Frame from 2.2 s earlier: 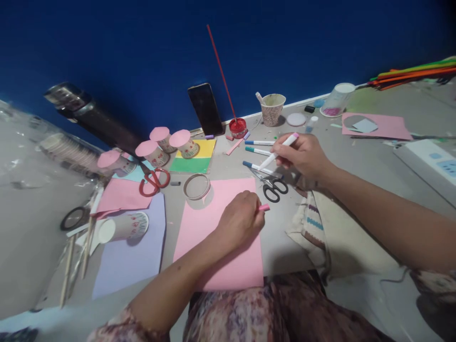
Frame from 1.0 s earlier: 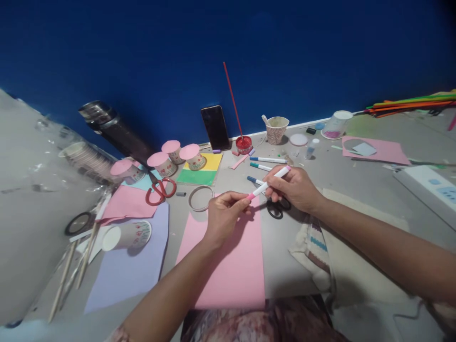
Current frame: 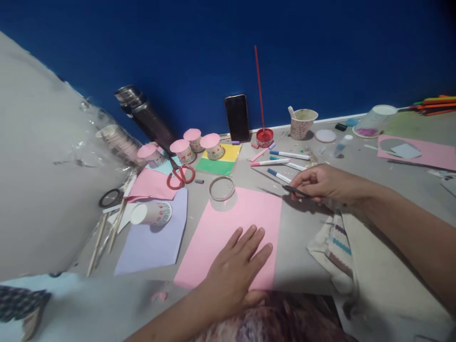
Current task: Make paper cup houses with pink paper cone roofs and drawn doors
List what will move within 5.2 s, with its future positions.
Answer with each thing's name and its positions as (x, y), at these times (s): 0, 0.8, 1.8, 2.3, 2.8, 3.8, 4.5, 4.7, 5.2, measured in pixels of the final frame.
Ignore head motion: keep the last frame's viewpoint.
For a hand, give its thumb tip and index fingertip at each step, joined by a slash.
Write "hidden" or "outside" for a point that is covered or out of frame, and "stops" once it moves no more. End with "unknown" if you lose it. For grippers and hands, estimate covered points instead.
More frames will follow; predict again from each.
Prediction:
black-handled scissors: (289, 189) (289, 168) (291, 165) (284, 176) (300, 158) (283, 172) (277, 191) stops
large pink paper sheet: (232, 237) (235, 257) (221, 207) (211, 206) (216, 201) (225, 193) (221, 192) stops
left hand: (267, 300)/(271, 249) (235, 308)/(249, 323) (227, 250)/(238, 258) (210, 257)/(231, 258) unknown
right hand: (295, 192)/(293, 189) (289, 180)/(291, 184) (279, 183)/(288, 179) (282, 177)/(284, 190) (286, 183)/(292, 176) (281, 184)/(276, 194) (281, 201)/(280, 220) stops

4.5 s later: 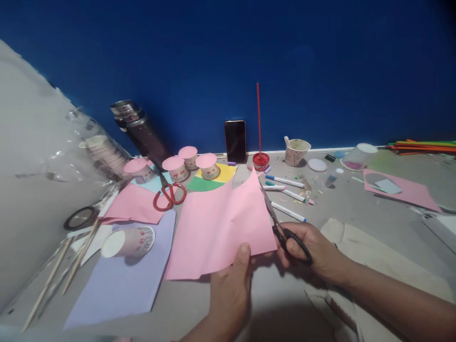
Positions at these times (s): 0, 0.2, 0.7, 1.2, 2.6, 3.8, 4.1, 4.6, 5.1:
black-handled scissors: (278, 227) (277, 227) (277, 229) (277, 228) (276, 234) (278, 238) (278, 240) (278, 241) (278, 244)
large pink paper sheet: (219, 229) (219, 229) (218, 231) (217, 231) (211, 234) (206, 235) (206, 236) stops
left hand: (257, 249)/(258, 250) (257, 249)/(258, 250) (252, 245)/(257, 250) (244, 243)/(261, 255) (236, 251)/(253, 263) (230, 260)/(246, 275) (231, 260)/(247, 276) (232, 265)/(235, 283) (230, 268)/(227, 277)
right hand: (285, 242)/(280, 258) (281, 243)/(280, 260) (283, 244)/(282, 260) (279, 243)/(279, 259) (277, 247)/(287, 262) (275, 256)/(296, 267) (275, 255)/(297, 266) (277, 258)/(296, 269) (277, 260)/(299, 272)

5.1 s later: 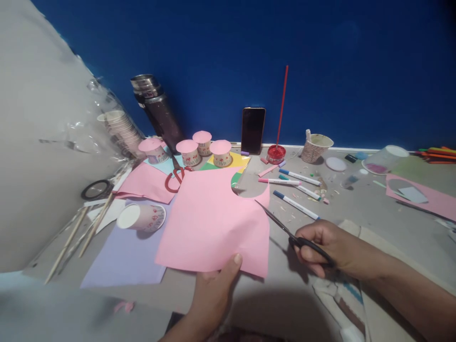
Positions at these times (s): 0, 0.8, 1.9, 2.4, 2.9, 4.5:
black-handled scissors: (292, 237) (293, 239) (295, 241) (295, 243) (299, 242) (301, 244)
left hand: (238, 254)/(234, 262) (233, 254)/(231, 247) (230, 254)/(222, 234) (202, 240)/(211, 224) (207, 239)/(211, 227) unknown
right hand: (292, 252)/(311, 266) (291, 255)/(313, 268) (294, 260)/(313, 268) (293, 262)/(314, 269) (304, 264)/(320, 268) (310, 266)/(323, 271)

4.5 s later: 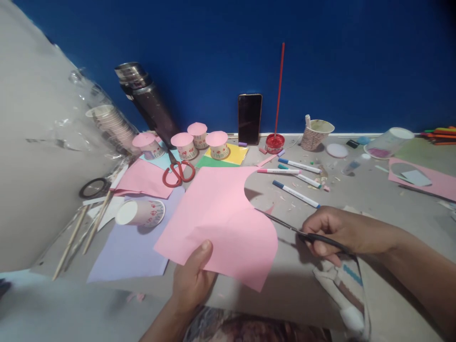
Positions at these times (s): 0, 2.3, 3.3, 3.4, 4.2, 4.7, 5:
black-handled scissors: (300, 232) (305, 239) (305, 240) (305, 241) (306, 244) (307, 245) (308, 248)
right hand: (309, 253)/(323, 257) (309, 260)/(324, 265) (310, 264)/(323, 268) (312, 266)/(323, 269) (314, 271)/(325, 272) (316, 272)/(325, 272) (316, 275)/(327, 275)

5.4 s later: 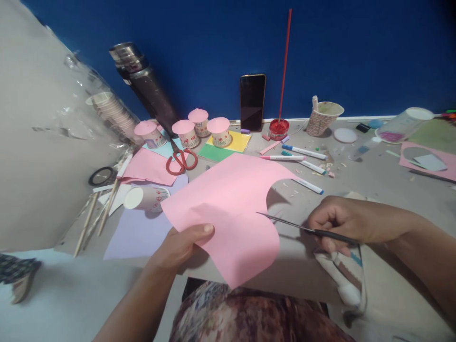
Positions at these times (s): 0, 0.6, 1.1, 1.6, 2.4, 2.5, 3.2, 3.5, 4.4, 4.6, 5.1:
large pink paper sheet: (224, 214) (226, 214) (228, 215) (228, 215) (231, 216) (231, 216) (231, 216) (231, 218) stops

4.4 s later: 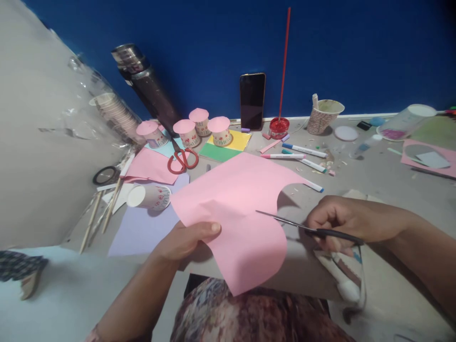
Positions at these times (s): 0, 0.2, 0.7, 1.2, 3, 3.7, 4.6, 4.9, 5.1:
black-handled scissors: (309, 229) (309, 229) (308, 228) (308, 231) (308, 236) (308, 237) (307, 239) stops
large pink paper sheet: (232, 216) (232, 216) (232, 217) (233, 219) (242, 228) (244, 232) stops
left hand: (221, 226)/(222, 225) (221, 224)/(222, 222) (223, 226)/(220, 226) (223, 228)/(218, 229) (222, 230)/(221, 236) (224, 231)/(231, 221) (223, 233)/(226, 226) (225, 234)/(228, 229) (227, 235)/(227, 230)
right hand: (318, 254)/(325, 255) (319, 253)/(323, 254) (322, 251)/(325, 255) (319, 254)/(328, 256) (313, 258)/(329, 262) (313, 257)/(329, 262) (315, 264)/(330, 268) (316, 267)/(332, 268) (318, 269)/(337, 266)

